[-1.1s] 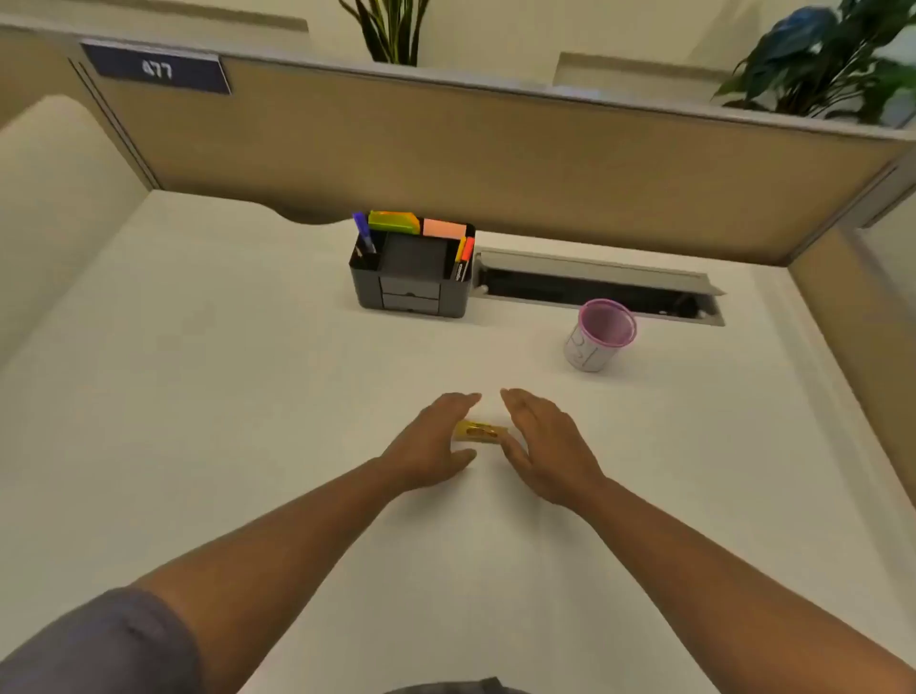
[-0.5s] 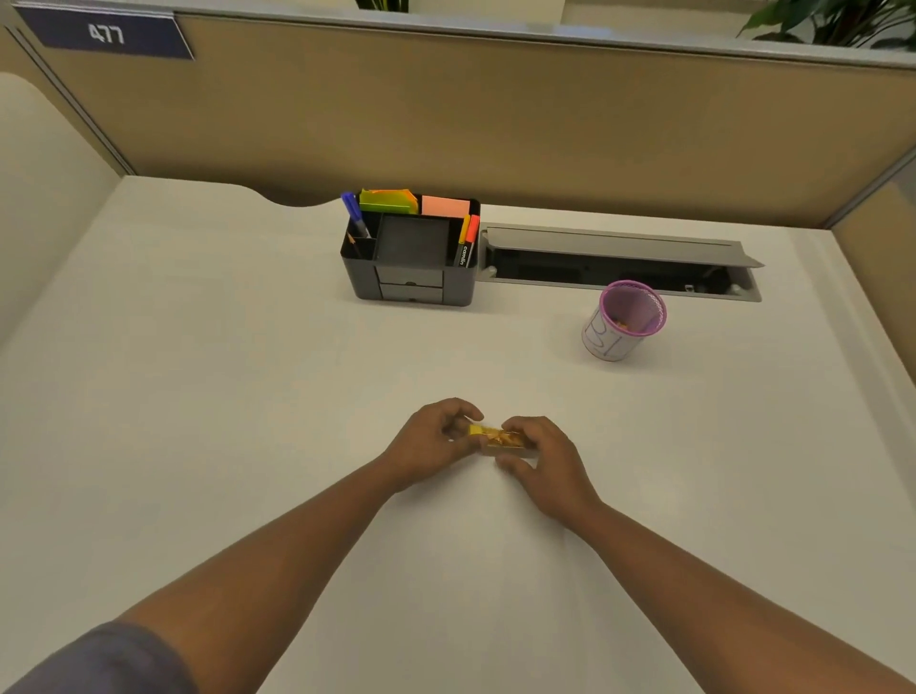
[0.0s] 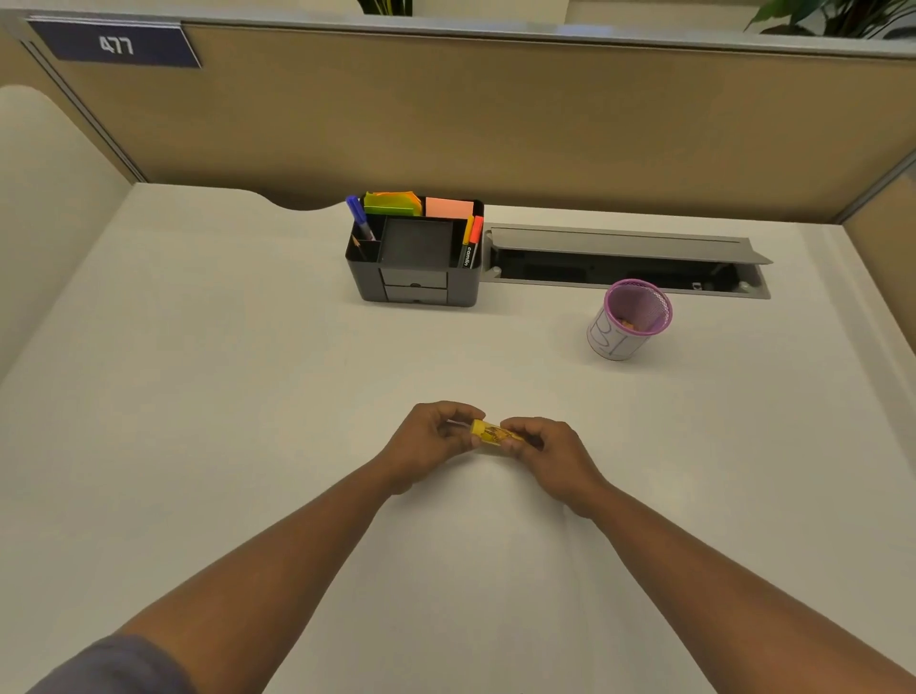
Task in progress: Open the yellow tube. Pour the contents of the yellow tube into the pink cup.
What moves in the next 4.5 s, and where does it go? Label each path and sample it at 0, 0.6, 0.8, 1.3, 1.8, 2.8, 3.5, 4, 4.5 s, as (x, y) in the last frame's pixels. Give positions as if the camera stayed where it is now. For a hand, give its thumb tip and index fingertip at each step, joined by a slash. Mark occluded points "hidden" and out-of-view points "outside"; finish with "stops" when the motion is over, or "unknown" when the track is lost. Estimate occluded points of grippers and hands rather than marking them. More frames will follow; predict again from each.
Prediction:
translucent yellow tube: (499, 435) (506, 435) (505, 428) (507, 426) (512, 421) (663, 325) (660, 316) (656, 310) (659, 303)
small yellow tube cap: (478, 428) (484, 427) (482, 418) (480, 414) (475, 410) (496, 366) stops
left hand: (478, 442)/(482, 420) (481, 438)/(487, 420) (481, 431)/(487, 412) (478, 426)/(484, 410) (480, 421)/(482, 408) (500, 374)/(500, 366) stops
right hand: (504, 441)/(500, 428) (507, 442)/(503, 429) (509, 440)/(504, 426) (512, 439)/(507, 424) (517, 438)/(514, 423) (664, 331)/(671, 315) (657, 325)/(665, 306) (646, 319)/(673, 287) (661, 301)/(678, 275)

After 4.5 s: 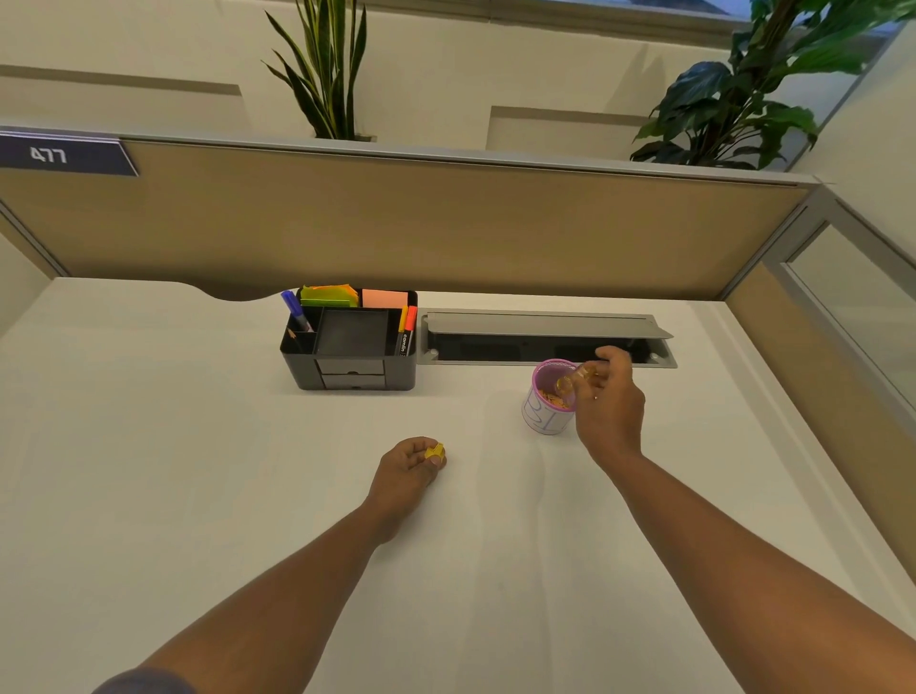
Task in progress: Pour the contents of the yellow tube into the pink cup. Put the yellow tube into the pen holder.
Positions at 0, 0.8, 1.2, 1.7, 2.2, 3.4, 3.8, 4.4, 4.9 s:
translucent yellow tube: (578, 382) (578, 377) (585, 375) (503, 403) (450, 438) (448, 451) (438, 461) (406, 389) (363, 339)
small yellow tube cap: (435, 452) (434, 451) (437, 452) (429, 410) (416, 433) (416, 447) (413, 450) (374, 382) (338, 337)
left hand: (438, 458)/(440, 449) (438, 460)/(439, 451) (442, 460)/(443, 449) (430, 421)/(429, 402) (415, 445)/(419, 415) (411, 453)/(418, 436) (405, 459)/(415, 441) (348, 472)/(361, 457) (343, 445)/(358, 422)
right hand: (580, 379)/(591, 356) (575, 374)/(577, 360) (585, 377)/(597, 357) (522, 408)/(528, 396) (480, 439)/(479, 426) (464, 464)/(464, 442) (458, 477)/(454, 460) (419, 403)/(413, 380) (377, 344)/(370, 333)

